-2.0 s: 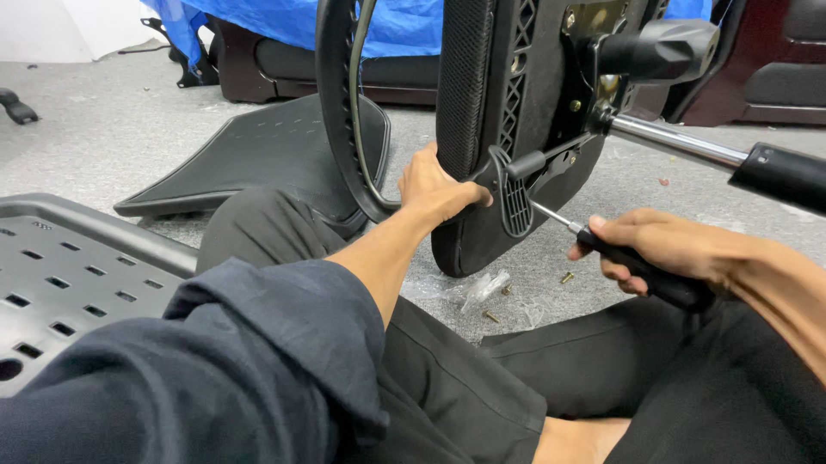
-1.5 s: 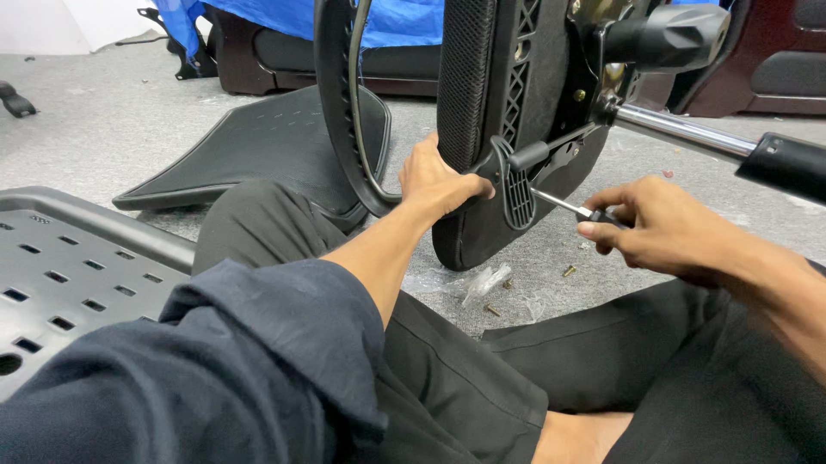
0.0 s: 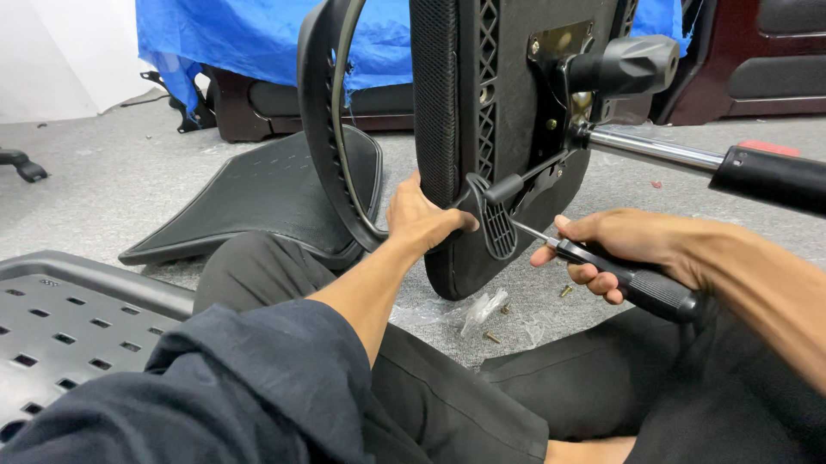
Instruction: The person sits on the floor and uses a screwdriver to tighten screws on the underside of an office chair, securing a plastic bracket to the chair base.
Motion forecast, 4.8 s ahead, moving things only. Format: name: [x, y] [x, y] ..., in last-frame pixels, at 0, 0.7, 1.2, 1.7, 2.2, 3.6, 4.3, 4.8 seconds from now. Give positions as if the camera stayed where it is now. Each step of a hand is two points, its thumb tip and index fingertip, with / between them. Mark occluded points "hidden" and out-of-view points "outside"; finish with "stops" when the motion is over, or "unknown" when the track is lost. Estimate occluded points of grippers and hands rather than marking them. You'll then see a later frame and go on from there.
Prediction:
black-handled screwdriver: [607, 268] [585, 234] [607, 277] [586, 248] [599, 269] [575, 301] [552, 313] [567, 282]
right hand: [552, 219]/[534, 264] [553, 230]/[551, 228] [541, 235]/[527, 258] [532, 235]/[548, 239] [526, 220]/[526, 253] [520, 256]/[518, 267] [524, 261]/[525, 238] [563, 240]/[565, 234]

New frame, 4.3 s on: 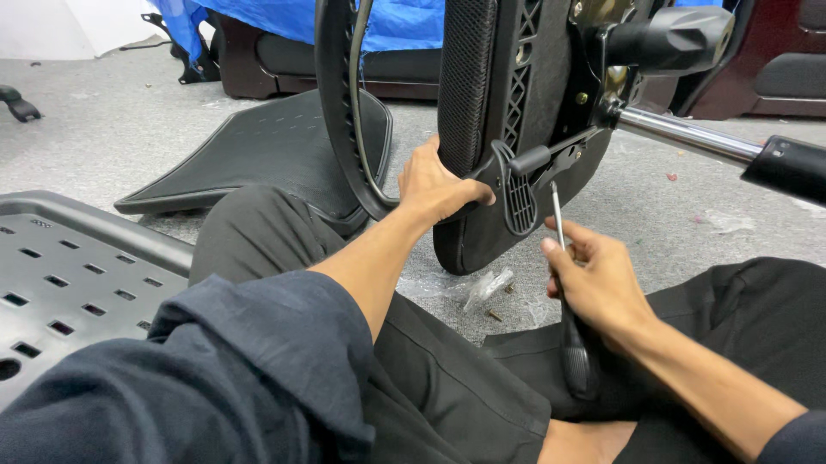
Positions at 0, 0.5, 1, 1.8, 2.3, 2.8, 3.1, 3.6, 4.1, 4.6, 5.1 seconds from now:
black-handled screwdriver: [568, 299] [592, 267] [555, 321] [627, 245] [623, 235] [620, 235] [621, 234] [623, 229] [637, 237] [626, 215] [638, 251]
right hand: [543, 243]/[545, 219] [593, 222]/[595, 216] [508, 317]/[548, 269] [600, 252]/[600, 221] [603, 249]/[606, 217] [600, 250]/[605, 221] [605, 248]/[608, 219] [600, 228]/[604, 215] [614, 200]/[585, 243] [593, 222]/[618, 231] [599, 255]/[602, 254]

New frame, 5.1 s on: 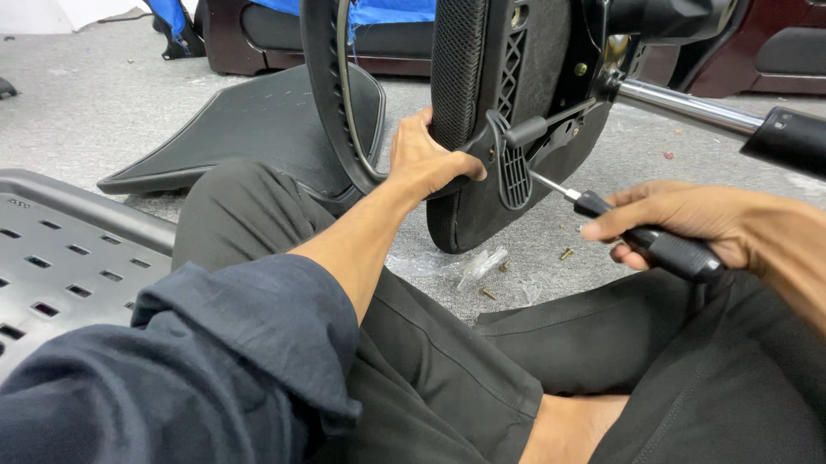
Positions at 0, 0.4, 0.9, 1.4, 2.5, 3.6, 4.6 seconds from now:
black-handled screwdriver: [629, 229] [616, 200] [625, 214] [613, 204] [614, 202] [626, 213] [620, 217]
right hand: [589, 234]/[592, 233] [599, 218]/[620, 205] [584, 168]/[575, 227] [583, 220]/[606, 205] [586, 220]/[602, 189] [571, 204]/[598, 223] [592, 170]/[556, 229]

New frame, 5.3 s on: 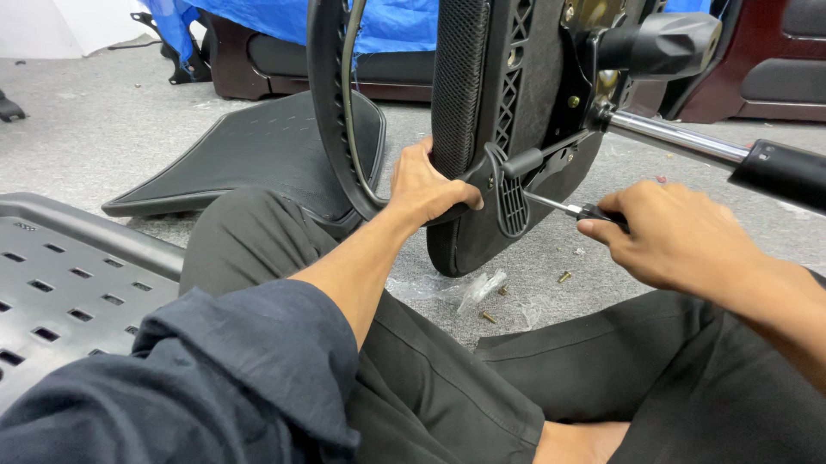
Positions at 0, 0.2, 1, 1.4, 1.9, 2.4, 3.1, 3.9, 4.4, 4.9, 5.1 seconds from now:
black-handled screwdriver: [612, 220] [622, 241] [612, 220] [620, 241] [618, 235] [610, 221] [618, 240] [613, 245] [620, 237] [611, 222] [620, 231]
right hand: [583, 228]/[611, 226] [581, 205]/[580, 249] [579, 238]/[599, 230] [575, 208]/[589, 248] [569, 196]/[582, 243] [577, 233]/[603, 222] [571, 190]/[568, 248] [566, 210]/[574, 245] [580, 250]/[590, 227] [575, 226]/[603, 242] [576, 200]/[589, 242]

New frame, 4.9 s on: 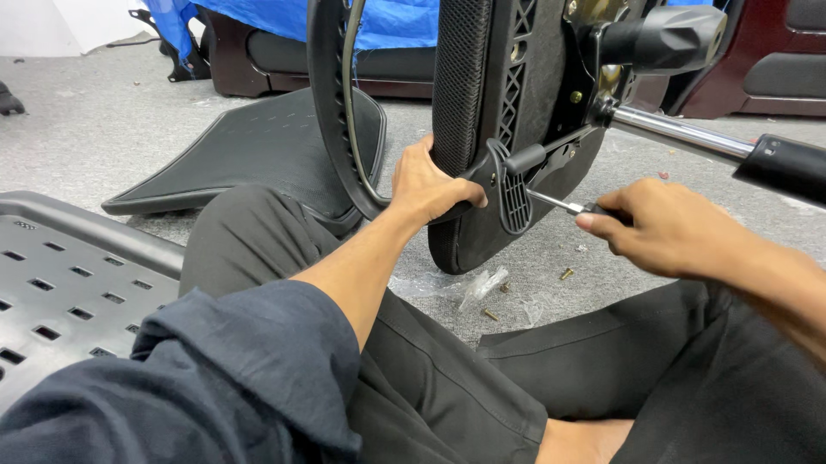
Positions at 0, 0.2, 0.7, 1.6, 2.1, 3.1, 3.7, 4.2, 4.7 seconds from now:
black-handled screwdriver: [617, 218] [626, 227] [628, 234] [625, 239] [625, 232] [624, 237] [618, 209] [627, 239] [615, 216]
right hand: [580, 223]/[609, 238] [582, 196]/[594, 239] [579, 248]/[598, 247] [588, 198]/[560, 250] [576, 243]/[599, 227] [574, 198]/[568, 253] [584, 216]/[609, 226] [587, 199]/[560, 254] [587, 235]/[612, 211]

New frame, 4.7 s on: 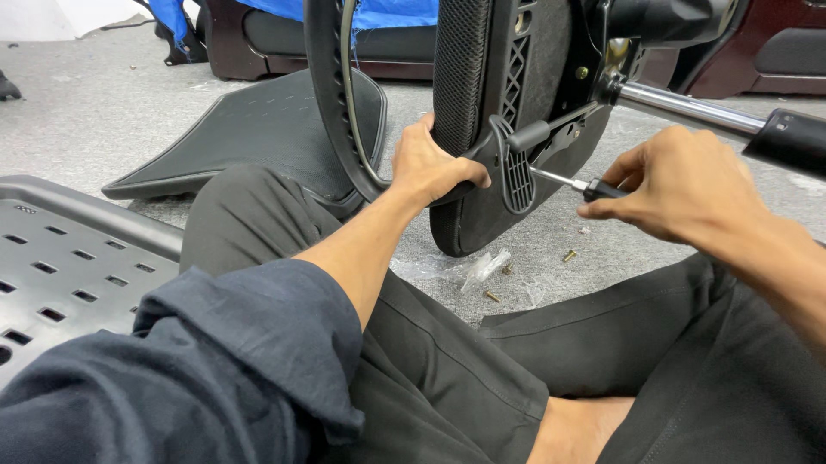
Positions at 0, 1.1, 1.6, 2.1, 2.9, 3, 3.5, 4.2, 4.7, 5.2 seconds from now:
black-handled screwdriver: [617, 197] [628, 217] [619, 200] [629, 214] [617, 209] [627, 214] [625, 222] [616, 222] [623, 232] [616, 201]
right hand: [587, 217]/[613, 192] [577, 234]/[587, 215] [581, 199]/[619, 227] [587, 177]/[565, 231] [575, 193]/[604, 226] [585, 179]/[587, 221] [572, 185]/[579, 237] [573, 189]/[581, 226] [593, 196]/[581, 234] [590, 207]/[611, 222]

